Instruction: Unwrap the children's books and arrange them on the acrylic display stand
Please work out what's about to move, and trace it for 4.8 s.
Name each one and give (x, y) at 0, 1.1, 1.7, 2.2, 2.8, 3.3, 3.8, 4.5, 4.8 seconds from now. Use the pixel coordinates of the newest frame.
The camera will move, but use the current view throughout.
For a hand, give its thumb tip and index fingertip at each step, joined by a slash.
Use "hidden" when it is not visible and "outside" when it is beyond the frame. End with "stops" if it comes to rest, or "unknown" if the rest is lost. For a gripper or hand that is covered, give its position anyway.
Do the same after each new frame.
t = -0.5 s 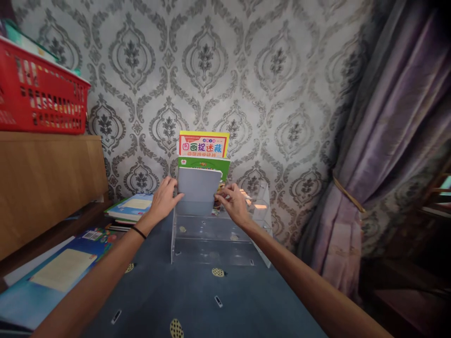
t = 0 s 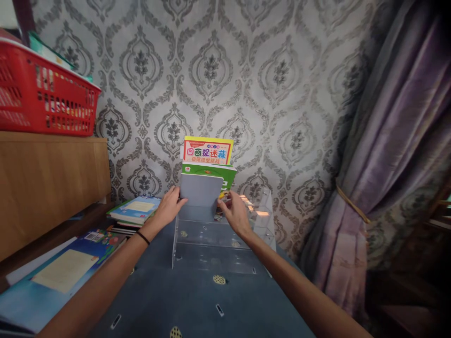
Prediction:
blue carp storybook: (62, 272) (62, 272) (62, 272) (62, 274) (58, 319) outside outside outside outside
left hand: (184, 198)/(181, 198) (184, 198)/(179, 197) (171, 212)/(173, 203) (68, 265)/(55, 260) (51, 309)/(50, 293) outside outside/(139, 330) outside/(135, 323) outside
right hand: (219, 200)/(223, 193) (218, 200)/(221, 199) (219, 204)/(223, 199) (194, 274)/(191, 272) (100, 311)/(103, 311) (165, 299)/(155, 320) (164, 311)/(161, 318) (166, 337)/(156, 327) outside/(154, 326)

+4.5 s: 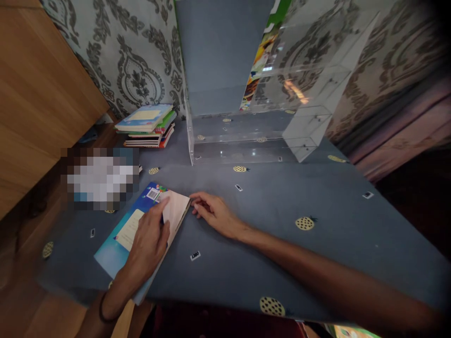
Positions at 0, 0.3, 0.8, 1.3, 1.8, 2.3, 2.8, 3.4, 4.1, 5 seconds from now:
blue carp storybook: (140, 235) (140, 235) (140, 236) (140, 235) (139, 235) (138, 240) (134, 255) stops
left hand: (168, 220)/(167, 200) (177, 219)/(172, 218) (174, 217)/(174, 214) (175, 219)/(175, 208) (178, 221)/(178, 208) (180, 221)/(177, 210) (174, 220)/(178, 211) (177, 219)/(186, 205) (170, 224)/(182, 206) (170, 224)/(185, 207)
right hand: (194, 206)/(186, 201) (194, 206)/(183, 200) (194, 207)/(183, 199) (192, 212)/(178, 207) (197, 211)/(191, 208) (196, 210)/(190, 208) (192, 215)/(187, 212) (195, 211)/(191, 208) (194, 212)/(191, 208) (198, 205)/(190, 207)

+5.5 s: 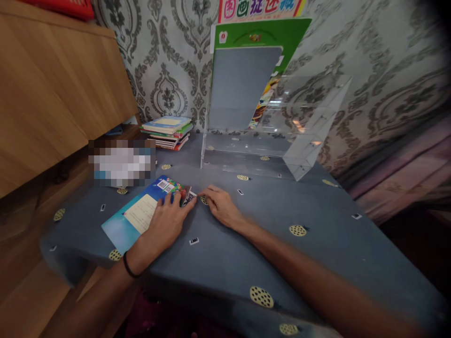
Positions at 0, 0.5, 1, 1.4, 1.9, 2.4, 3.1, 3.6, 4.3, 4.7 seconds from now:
blue carp storybook: (146, 216) (146, 216) (146, 217) (146, 217) (148, 214) (150, 215) (152, 213) stops
left hand: (178, 209)/(195, 198) (178, 209)/(193, 199) (175, 209)/(194, 197) (176, 209)/(194, 196) (187, 209)/(188, 202) (187, 206)/(187, 202) (184, 202)/(184, 204) (185, 204)/(188, 200) (192, 194)/(187, 197) (188, 192)/(188, 197)
right hand: (207, 197)/(195, 197) (204, 200)/(192, 199) (206, 199)/(195, 200) (207, 200)/(196, 201) (208, 200)/(195, 196) (207, 197)/(196, 197) (205, 195)/(197, 196) (192, 190)/(197, 194) (193, 188)/(198, 194) (203, 195)/(194, 193)

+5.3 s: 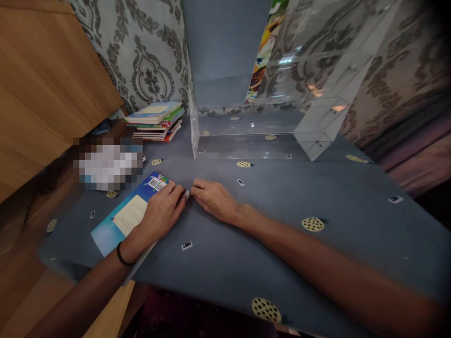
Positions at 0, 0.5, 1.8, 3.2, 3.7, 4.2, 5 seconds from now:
blue carp storybook: (137, 219) (137, 218) (137, 218) (135, 222) (124, 223) (97, 202) (159, 197)
left hand: (184, 194)/(183, 198) (186, 196)/(182, 198) (186, 200)/(185, 199) (104, 277)/(139, 248) (92, 266)/(113, 249) (68, 99)/(93, 116) (187, 223)/(198, 214)
right hand: (193, 194)/(192, 200) (193, 191)/(191, 196) (195, 195)/(186, 194) (190, 204)/(180, 197) (180, 226)/(175, 202) (180, 210)/(188, 221) (190, 201)/(198, 211)

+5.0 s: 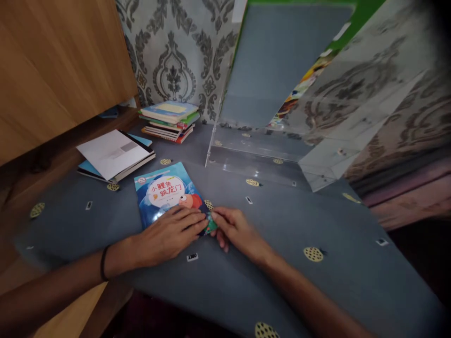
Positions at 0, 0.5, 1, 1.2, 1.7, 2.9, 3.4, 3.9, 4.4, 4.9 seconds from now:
blue carp storybook: (171, 202) (172, 201) (170, 200) (172, 205) (172, 211) (163, 216) (174, 193) (184, 180) (202, 170) (206, 166)
left hand: (198, 235)/(209, 226) (195, 230)/(210, 225) (195, 230)/(210, 225) (194, 232)/(209, 227) (179, 181)/(185, 171) (148, 229)/(141, 207) unknown
right hand: (204, 213)/(208, 223) (208, 226)/(204, 219) (207, 226)/(206, 220) (204, 224)/(208, 221) (199, 223)/(208, 221) (190, 242)/(188, 223) (196, 236)/(199, 205) (219, 218)/(215, 219) (237, 209)/(239, 217) (238, 207)/(239, 215)

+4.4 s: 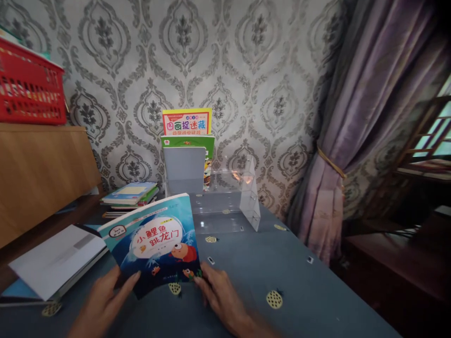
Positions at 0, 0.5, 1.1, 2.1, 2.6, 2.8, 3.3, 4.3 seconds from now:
blue carp storybook: (156, 246) (159, 241) (180, 164) (194, 149) (188, 147) (190, 149) (192, 153) (188, 161)
left hand: (139, 276)/(142, 273) (142, 261)/(145, 259) (165, 183)/(163, 181) (175, 164)/(174, 163) (175, 165)/(170, 166) (175, 165)/(170, 167) (174, 168)/(171, 169) (171, 175)/(165, 177)
right hand: (193, 277)/(198, 286) (191, 274)/(197, 282) (203, 199)/(205, 202) (207, 175)/(205, 173) (205, 172)/(211, 177) (205, 175)/(214, 180) (207, 179)/(213, 185) unknown

